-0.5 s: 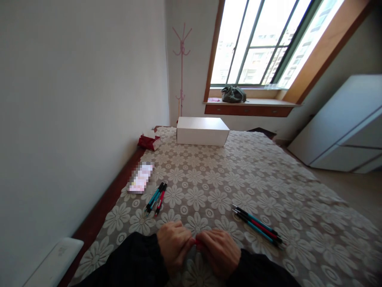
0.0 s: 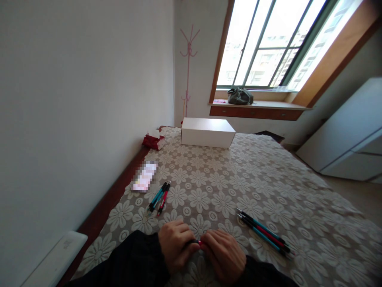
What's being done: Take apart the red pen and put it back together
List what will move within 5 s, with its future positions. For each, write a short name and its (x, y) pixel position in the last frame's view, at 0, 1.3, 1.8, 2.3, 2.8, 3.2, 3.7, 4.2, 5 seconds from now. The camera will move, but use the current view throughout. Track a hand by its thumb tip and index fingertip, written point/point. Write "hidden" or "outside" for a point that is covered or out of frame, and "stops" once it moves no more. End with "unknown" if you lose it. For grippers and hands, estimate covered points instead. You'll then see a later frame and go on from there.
red pen barrel: (203, 245) (201, 238) (210, 233) (225, 218) (225, 218) (225, 218) (225, 218) (219, 222) (209, 228)
black pen grip section: (195, 242) (193, 236) (191, 229) (191, 229) (191, 230) (187, 224) stops
thin white ink refill: hidden hidden (200, 230) (201, 233) (201, 232) (201, 235) (201, 236) (205, 237) (205, 237)
left hand: (200, 250)/(193, 249) (195, 241)/(193, 242) (187, 228)/(188, 231) (190, 231)/(193, 231) (186, 230)/(193, 231) (184, 228)/(189, 224) (188, 235)/(190, 235) (184, 235)/(189, 234) (182, 226)/(188, 228)
right hand: (203, 243)/(204, 251) (202, 242)/(199, 242) (210, 232)/(205, 233) (207, 235)/(201, 227) (210, 233)/(204, 235) (210, 234)/(206, 237) (211, 235)/(207, 237) (217, 230)/(211, 230) (218, 230)/(207, 229)

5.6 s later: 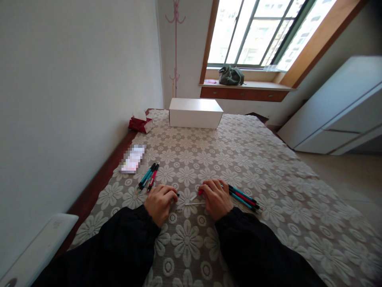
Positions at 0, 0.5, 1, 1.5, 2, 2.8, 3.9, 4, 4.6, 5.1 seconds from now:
red pen barrel: (201, 192) (199, 194) (198, 195) (194, 201) (198, 195) (206, 196) (204, 199) (204, 198) (211, 192) (206, 197)
thin white ink refill: (192, 204) (194, 204) (194, 204) (195, 205) (195, 207) (199, 208) stops
left hand: (168, 200)/(176, 202) (180, 211)/(189, 204) (181, 212)/(190, 204) (183, 216)/(191, 203) (184, 217)/(190, 196) (179, 216)/(186, 204) (180, 216)/(185, 205) (180, 216)/(185, 205) (179, 214)/(185, 205) (177, 214)/(181, 207)
right hand: (206, 193)/(198, 191) (203, 196)/(196, 195) (201, 196)/(195, 195) (196, 200)/(191, 201) (200, 197)/(193, 194) (207, 191)/(207, 187) (207, 193)/(206, 189) (206, 192)/(206, 191) (214, 180)/(217, 179) (206, 195)/(203, 194)

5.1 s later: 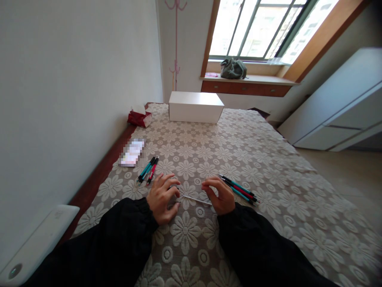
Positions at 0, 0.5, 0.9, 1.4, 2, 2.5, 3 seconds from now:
thin white ink refill: (196, 199) (192, 198) (192, 199) (190, 199) (188, 199) (186, 199) (184, 200)
left hand: (176, 205)/(179, 199) (176, 201)/(177, 201) (175, 197)/(177, 198) (177, 198)/(178, 198) (178, 196)/(178, 197) (179, 197)/(180, 199) (184, 203)/(182, 200)
right hand: (204, 187)/(201, 187) (194, 190)/(190, 191) (190, 197)/(191, 197) (190, 197)/(190, 199) (191, 197)/(190, 199) (188, 198)/(189, 200) (187, 203)/(185, 205)

